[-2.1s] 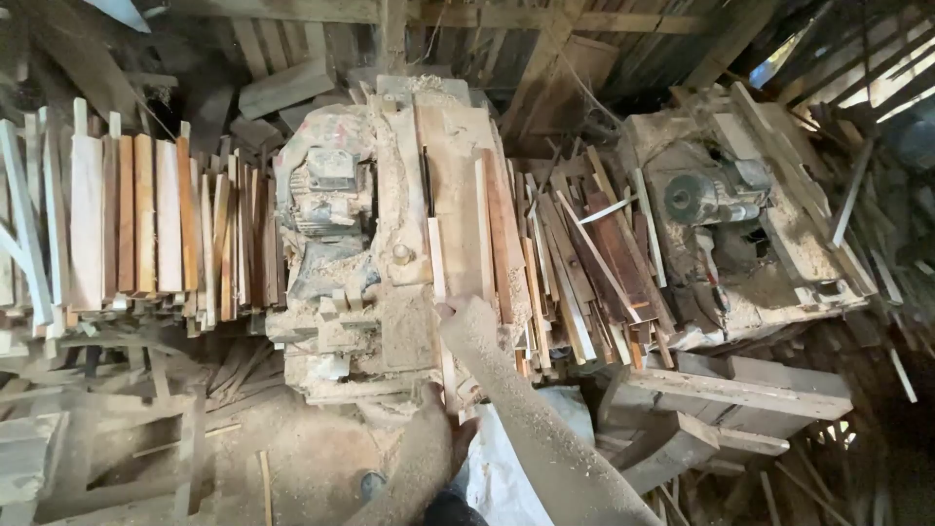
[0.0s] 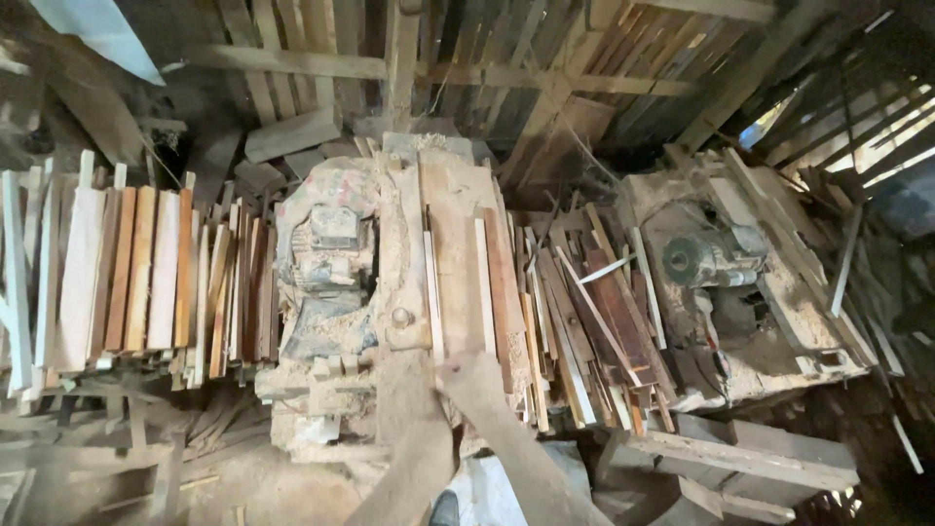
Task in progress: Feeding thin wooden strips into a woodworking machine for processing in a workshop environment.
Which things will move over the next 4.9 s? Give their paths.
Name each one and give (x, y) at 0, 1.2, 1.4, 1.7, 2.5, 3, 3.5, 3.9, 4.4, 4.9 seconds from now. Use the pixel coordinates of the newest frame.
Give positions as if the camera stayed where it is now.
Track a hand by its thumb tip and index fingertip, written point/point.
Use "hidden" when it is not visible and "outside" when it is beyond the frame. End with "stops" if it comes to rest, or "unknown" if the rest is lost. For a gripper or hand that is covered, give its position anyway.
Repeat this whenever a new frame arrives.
pale wooden strip: (437, 321) (436, 368) (436, 360) (437, 336) (431, 282) (430, 257) (437, 364) (482, 316) (507, 289) (497, 282)
pale strip with brown face: (485, 289) (485, 289) (485, 289) (485, 289) (485, 289) (485, 289) (485, 289) (485, 289) (489, 294) (472, 330)
thin brown offcut: hidden hidden hidden hidden hidden hidden (444, 350) (570, 254) (596, 299) (596, 299)
left hand: (448, 388)/(468, 409) (459, 482)/(435, 453) (467, 518)/(440, 430) (444, 504)/(444, 415) (432, 386)/(436, 339) (443, 354)/(440, 349) (444, 492)/(437, 485) (486, 436)/(480, 439) (481, 388)/(470, 375) (479, 437)/(460, 425)
right hand: (444, 367)/(441, 382) (436, 353)/(430, 362) (439, 343)/(438, 360) (439, 327)/(429, 342) (430, 329)/(429, 326) (433, 294)/(434, 295) (444, 415)/(454, 440) (548, 329)/(565, 337) (510, 328)/(507, 329) (499, 311)/(504, 309)

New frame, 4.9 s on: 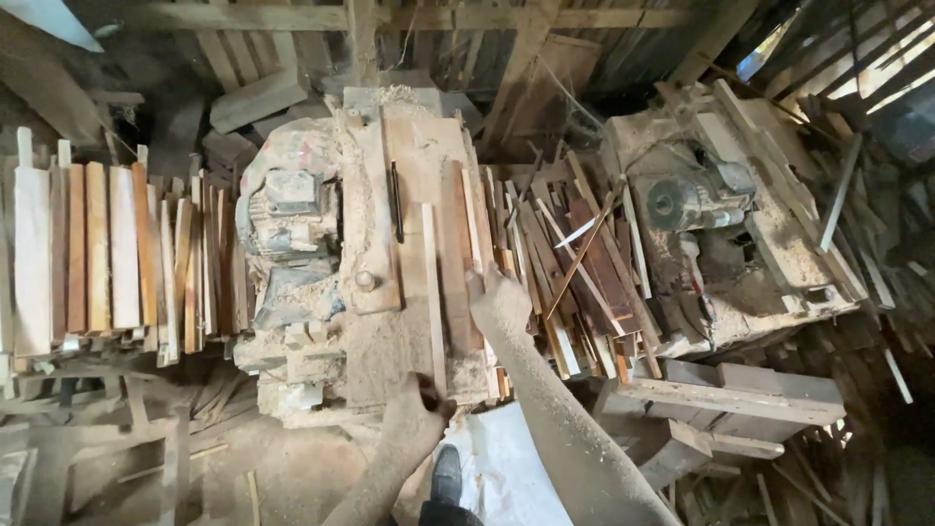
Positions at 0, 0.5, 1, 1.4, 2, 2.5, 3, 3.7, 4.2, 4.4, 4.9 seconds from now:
pale strip with brown face: (434, 298) (408, 340) (399, 311) (392, 283) (395, 234) (397, 316) (443, 244) (403, 325) (399, 280) (398, 265) (396, 231)
left hand: (452, 404)/(434, 393) (438, 455)/(422, 442) (415, 474)/(417, 394) (408, 432)/(412, 362) (416, 354)/(413, 314) (416, 428)/(403, 414) (401, 358)/(393, 324) (435, 480)/(414, 398) (402, 427)/(413, 362) (409, 400)/(410, 337) (414, 334)/(405, 298)
right hand: (469, 276)/(476, 273) (423, 326)/(428, 340) (412, 307)/(419, 322) (408, 307)/(413, 328) (403, 285)/(405, 282) (421, 360)/(430, 372) (436, 263)/(457, 291) (406, 305)/(420, 323) (406, 286)/(410, 288) (407, 319)/(413, 336) (400, 281)/(404, 280)

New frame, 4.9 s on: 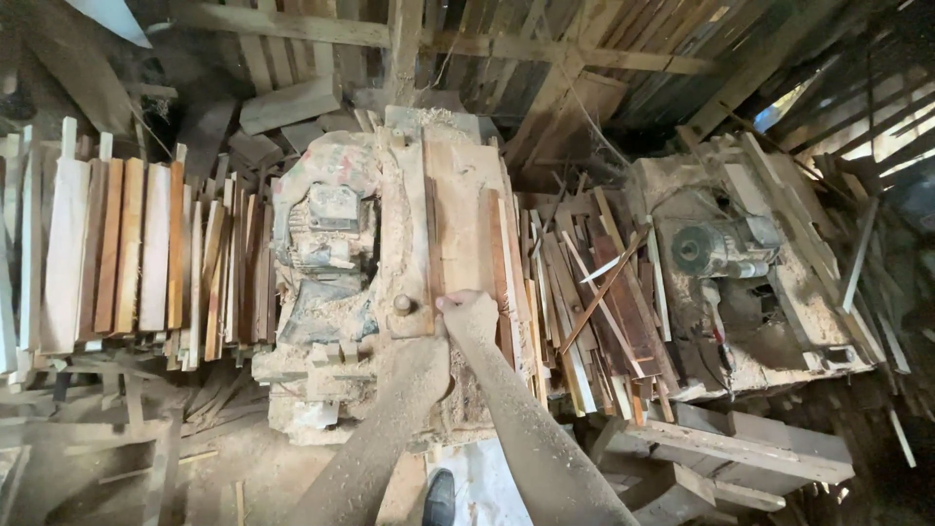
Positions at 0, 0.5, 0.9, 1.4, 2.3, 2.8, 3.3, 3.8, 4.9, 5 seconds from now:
pale strip with brown face: (435, 256) (436, 295) (476, 374) (504, 280) (495, 272) stops
reddish strip with pale edge: (497, 272) (497, 272) (497, 272) (497, 272) (483, 302) (472, 351) (443, 367) (439, 325) (432, 256) (434, 274)
thin pale and brown offcut: hidden hidden (490, 360) (592, 299) stops
left hand: (445, 361)/(437, 322) (442, 411)/(448, 395) (465, 482)/(465, 479) (474, 379)/(471, 359) (482, 373)/(474, 372) (472, 418)/(472, 424) (472, 512)/(433, 446) (432, 482)/(447, 411) (443, 366)/(438, 346) (458, 389)/(437, 362)
right hand: (434, 305)/(437, 304) (446, 347)/(447, 367) (499, 398)/(514, 402) (492, 361)/(511, 337) (502, 341)/(506, 341) (481, 315)/(489, 331) (442, 351)/(456, 374) (442, 314)/(447, 333) (439, 305)/(441, 308) (443, 328)/(449, 349)

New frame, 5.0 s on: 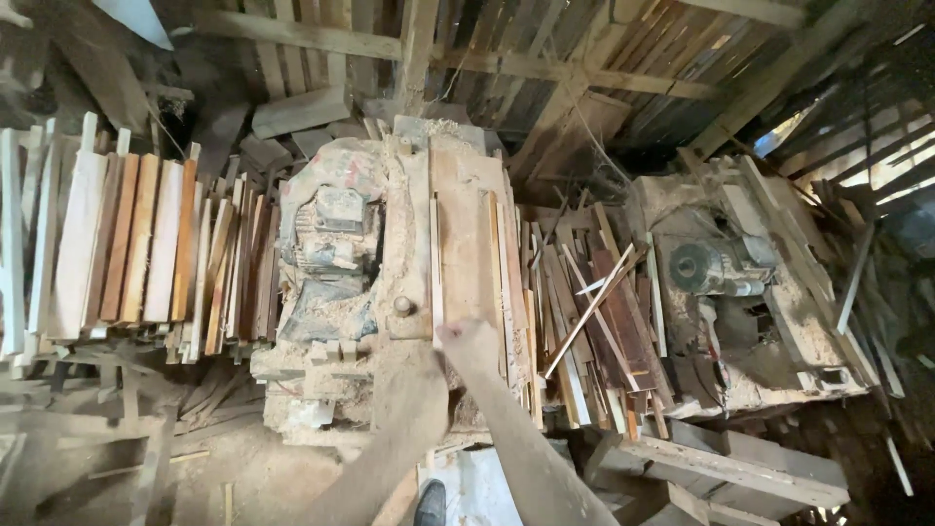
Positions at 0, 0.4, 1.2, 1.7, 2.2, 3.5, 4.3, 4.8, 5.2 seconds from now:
pale wooden strip: (505, 283) (505, 283) (505, 283) (505, 283) (505, 283) (506, 288) (287, 266) (69, 217) (80, 215)
pale strip with brown face: (495, 272) (495, 272) (495, 272) (495, 272) (495, 272) (495, 272) (283, 272) (53, 217) (61, 208)
reddish strip with pale edge: (437, 275) (471, 404) (442, 363) (438, 319) (438, 270) (498, 296) (263, 265) (24, 217) (29, 210)
thin tan offcut: hidden hidden hidden hidden (444, 268) (581, 274) hidden hidden hidden
left hand: (455, 389)/(435, 362) (462, 449)/(458, 479) (463, 514)/(437, 429) (427, 475)/(441, 400) (430, 386)/(439, 359) (486, 385)/(481, 381) (286, 384)/(291, 366) (76, 324)/(52, 303) (114, 321)/(98, 299)
right hand: (443, 329)/(449, 350) (468, 383)/(460, 372) (438, 340)/(454, 364) (437, 315)/(435, 329) (434, 321)/(432, 327) (509, 345)/(528, 332) (290, 379)/(295, 368) (88, 318)/(115, 312) (138, 321)/(148, 292)

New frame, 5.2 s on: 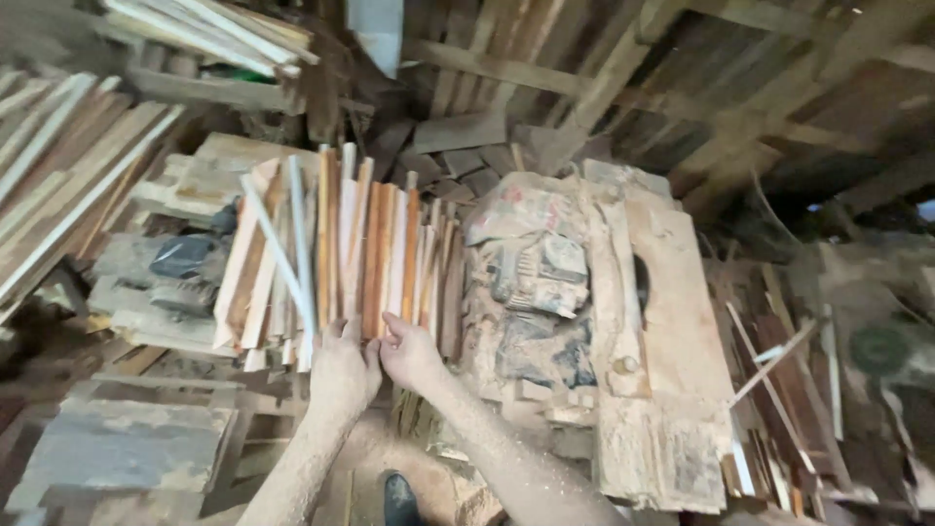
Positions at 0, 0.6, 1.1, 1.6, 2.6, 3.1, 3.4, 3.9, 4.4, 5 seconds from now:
thin pale and brown offcut: (771, 364) (771, 364) (743, 367) (787, 359) (781, 361) (781, 346) (797, 349) (846, 363) stops
left hand: (376, 344)/(361, 321) (719, 419)/(704, 386) (719, 467)/(702, 436) (714, 471)/(696, 442) (696, 465)/(678, 443) (688, 452)/(664, 434) (709, 440)/(674, 439) (682, 435)/(662, 442) (701, 458)/(678, 440) (721, 450)/(703, 446)
right hand: (381, 342)/(385, 314) (699, 389)/(709, 371) (666, 423)/(667, 411) (703, 404)/(706, 413) (709, 436)/(723, 439) (711, 436)/(701, 451) (698, 428)/(681, 444) (706, 421)/(698, 425) (746, 425)/(749, 420) (749, 446)/(734, 456)

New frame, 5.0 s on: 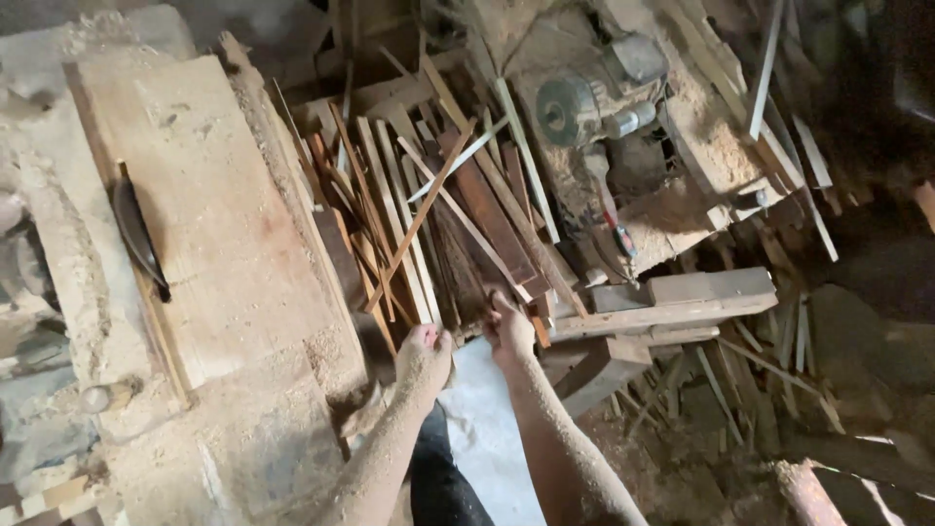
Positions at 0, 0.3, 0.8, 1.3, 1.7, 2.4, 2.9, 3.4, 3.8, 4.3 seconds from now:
long pale narrow stick: (465, 219) (465, 219) (395, 224) (393, 218) hidden hidden hidden hidden hidden hidden
wide reddish-brown board: (500, 224) (500, 224) (500, 224) (497, 224) (455, 258) (395, 242) stops
reddish-brown slat: (486, 207) (486, 207) (486, 207) (442, 228) (412, 218) (421, 226) (421, 226) (416, 240) (422, 260) (427, 268)
dark brown slat: (465, 260) (420, 259) (399, 242) hidden hidden hidden hidden hidden hidden hidden
light tan wooden stick: hidden hidden hidden hidden hidden (465, 209) (473, 224) (497, 231) (497, 231) (469, 244)
left hand: (447, 327)/(437, 327) (432, 304)/(419, 309) (447, 293)/(415, 292) (425, 303)/(409, 298) (433, 292)/(404, 293) (429, 312)/(369, 298) (432, 315)/(424, 310) (441, 307)/(433, 316) (434, 337)/(412, 323) (417, 322)/(446, 321)
right hand: (493, 292)/(492, 305) (443, 334)/(441, 363) (458, 301)/(452, 314) (534, 288)/(522, 312) (432, 330)/(438, 351) (508, 273)/(500, 291) (431, 295)/(453, 311) (475, 289)/(487, 312) (471, 273)/(497, 261) (453, 305)/(459, 313)

